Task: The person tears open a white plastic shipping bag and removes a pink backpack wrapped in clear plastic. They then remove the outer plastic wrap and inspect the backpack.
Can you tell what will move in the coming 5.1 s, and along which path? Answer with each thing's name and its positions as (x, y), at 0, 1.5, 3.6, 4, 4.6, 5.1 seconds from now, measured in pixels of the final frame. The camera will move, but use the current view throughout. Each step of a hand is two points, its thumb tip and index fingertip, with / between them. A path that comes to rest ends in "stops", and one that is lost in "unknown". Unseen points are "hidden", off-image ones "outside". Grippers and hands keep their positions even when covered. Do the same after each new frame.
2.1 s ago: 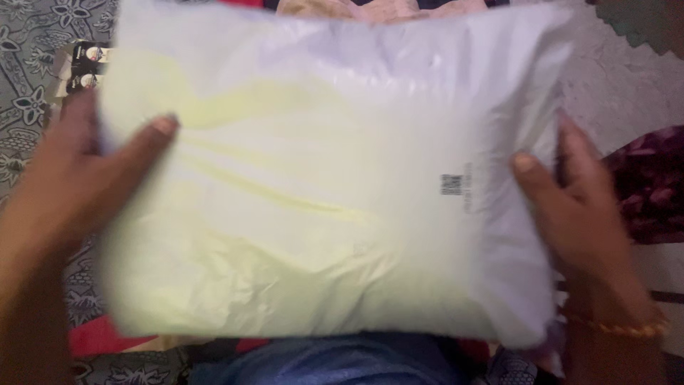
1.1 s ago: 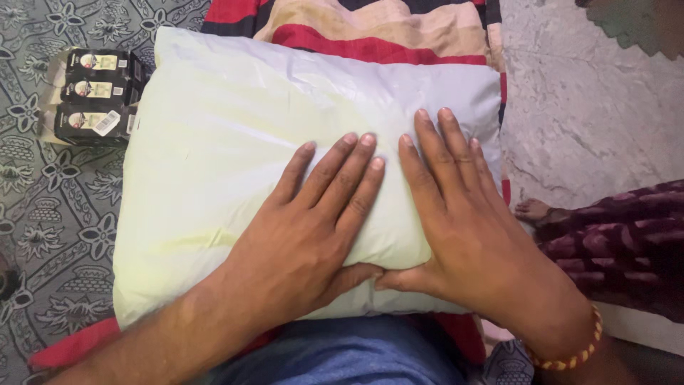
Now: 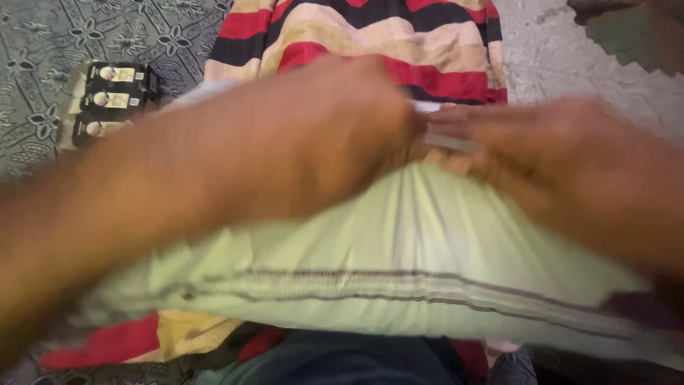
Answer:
white plastic shipping bag: (369, 219) (415, 151) (378, 12) (398, 164) (385, 170) (391, 158)
left hand: (403, 152)/(369, 147) (505, 147)/(518, 36) (400, 57)/(402, 24) (385, 276)/(373, 270) (346, 226)/(334, 191) (303, 148)/(274, 79)
right hand: (450, 165)/(429, 124) (497, 132)/(503, 64) (634, 142)/(632, 134) (485, 237)/(509, 222) (398, 229)/(398, 193) (324, 153)/(315, 94)

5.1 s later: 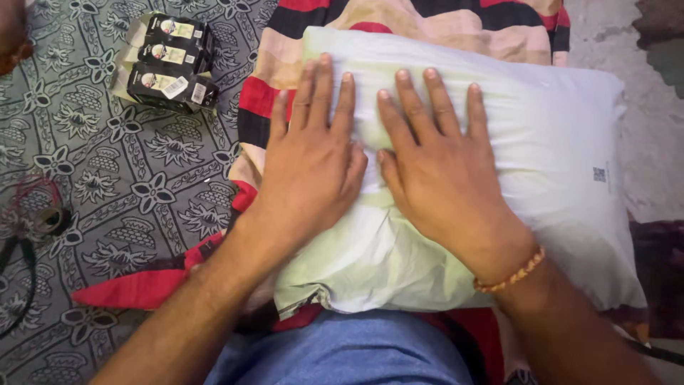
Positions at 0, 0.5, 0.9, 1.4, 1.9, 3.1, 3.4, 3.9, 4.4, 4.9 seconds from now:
white plastic shipping bag: (460, 180) (460, 180) (459, 172) (465, 167) (447, 122) (391, 96) (398, 97) stops
left hand: (360, 149)/(343, 74) (354, 139)/(354, 72) (352, 106)/(350, 63) (368, 85)/(358, 43) (342, 165)/(290, 113) (404, 244)/(409, 163) (383, 280)/(407, 169) (381, 265)/(406, 171) (379, 283)/(410, 176) (376, 276)/(409, 169)
right hand: (382, 157)/(384, 96) (377, 156)/(368, 95) (381, 162)/(370, 105) (365, 226)/(369, 163) (405, 173)/(389, 122) (404, 182)/(410, 116) (417, 182)/(419, 129) (413, 181)/(418, 124) (416, 186)/(420, 130) (416, 178)/(420, 122)

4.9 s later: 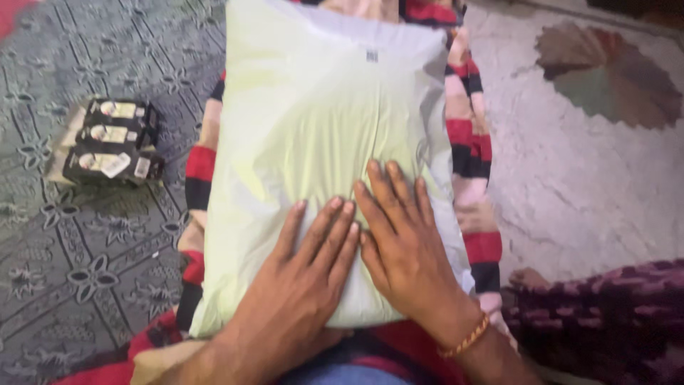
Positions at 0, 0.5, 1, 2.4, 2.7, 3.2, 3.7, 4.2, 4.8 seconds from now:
white plastic shipping bag: (333, 166) (334, 164) (335, 166) (341, 114) (343, 114) (339, 115) (358, 113) (366, 110) (376, 111)
left hand: (339, 337)/(355, 229) (371, 326)/(348, 212) (342, 255)/(343, 199) (314, 239)/(339, 167) (322, 235)/(347, 171) (343, 219)/(346, 166) (342, 199)/(331, 142) (349, 194)/(333, 137) (354, 190)/(336, 133)
right hand: (363, 236)/(358, 186) (364, 241)/(362, 190) (354, 294)/(357, 228) (360, 226)/(363, 172) (380, 215)/(396, 163) (405, 175)/(451, 169) (434, 180)/(434, 163) (459, 180)/(434, 145) (420, 180)/(435, 141)

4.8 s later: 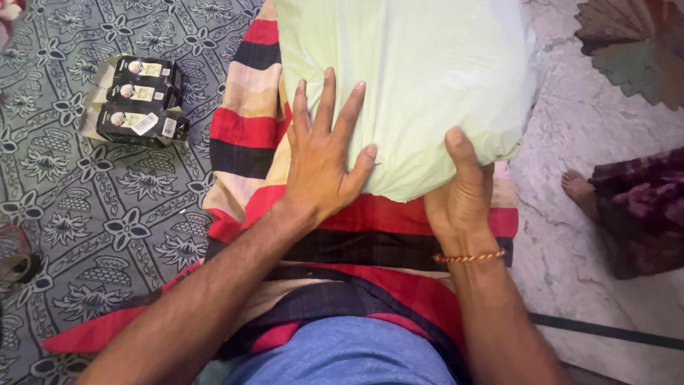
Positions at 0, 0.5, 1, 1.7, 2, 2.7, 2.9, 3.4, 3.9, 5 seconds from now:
white plastic shipping bag: (406, 59) (441, 54) (465, 54) (353, 60) (363, 67) (462, 40) (384, 54) (358, 78) (364, 86) (356, 90)
left hand: (376, 148)/(361, 84) (382, 135)/(355, 75) (390, 130)/(383, 83) (369, 126)/(381, 95) (361, 129)/(378, 97) (414, 60)/(372, 3) (443, 112)/(422, 36) (413, 171)/(422, 122) (411, 215)/(438, 123) (429, 215)/(450, 142)
right hand: (449, 137)/(467, 98) (448, 119)/(497, 71) (436, 129)/(500, 88) (312, 171)/(296, 93) (320, 176)/(306, 99) (499, 85)/(531, 30) (480, 113)/(477, 82) (464, 173)/(448, 156) (458, 186)/(447, 172) (437, 204)/(435, 172)

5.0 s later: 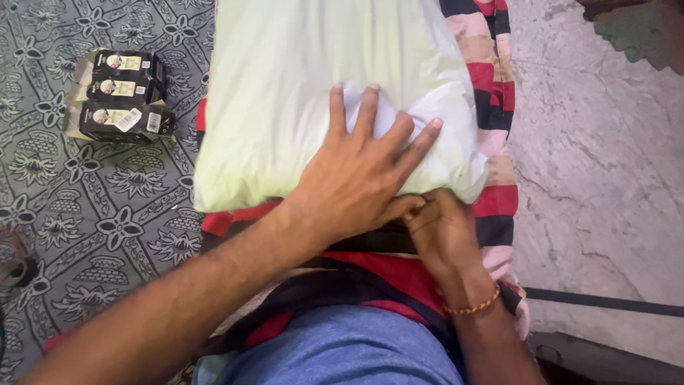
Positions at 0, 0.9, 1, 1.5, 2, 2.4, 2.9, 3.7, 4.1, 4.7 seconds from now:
white plastic shipping bag: (337, 73) (336, 70) (337, 68) (336, 84) (341, 80) (340, 80) (347, 82) (338, 79) (335, 87) (339, 83)
left hand: (419, 198)/(436, 121) (423, 187)/(438, 140) (418, 191)/(440, 142) (417, 177)/(436, 136) (415, 180)/(432, 140) (413, 170)/(428, 132) (417, 174)/(429, 136) (376, 193)/(399, 168) (371, 216)/(394, 197) (310, 189)/(333, 174)
right hand: (430, 186)/(426, 154) (416, 199)/(416, 197) (413, 197)/(413, 188) (411, 183)/(429, 150) (413, 210)/(419, 179) (408, 211)/(410, 184) (423, 217)/(418, 200) (411, 247)/(417, 239) (364, 137)/(344, 119) (388, 148)/(385, 138)

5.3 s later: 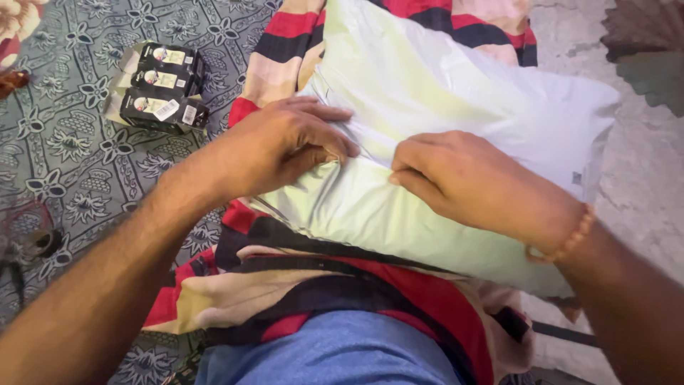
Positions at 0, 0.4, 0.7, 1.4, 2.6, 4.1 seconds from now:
left hand: (330, 161)/(348, 158) (342, 120)/(347, 86) (340, 100)/(352, 70) (347, 79)/(346, 70) (337, 81)/(331, 71) (341, 111)/(333, 95)
right hand: (397, 183)/(406, 178) (362, 111)/(364, 83) (366, 91)/(367, 84) (358, 81)/(364, 73) (346, 81)/(354, 90) (359, 107)/(356, 95)

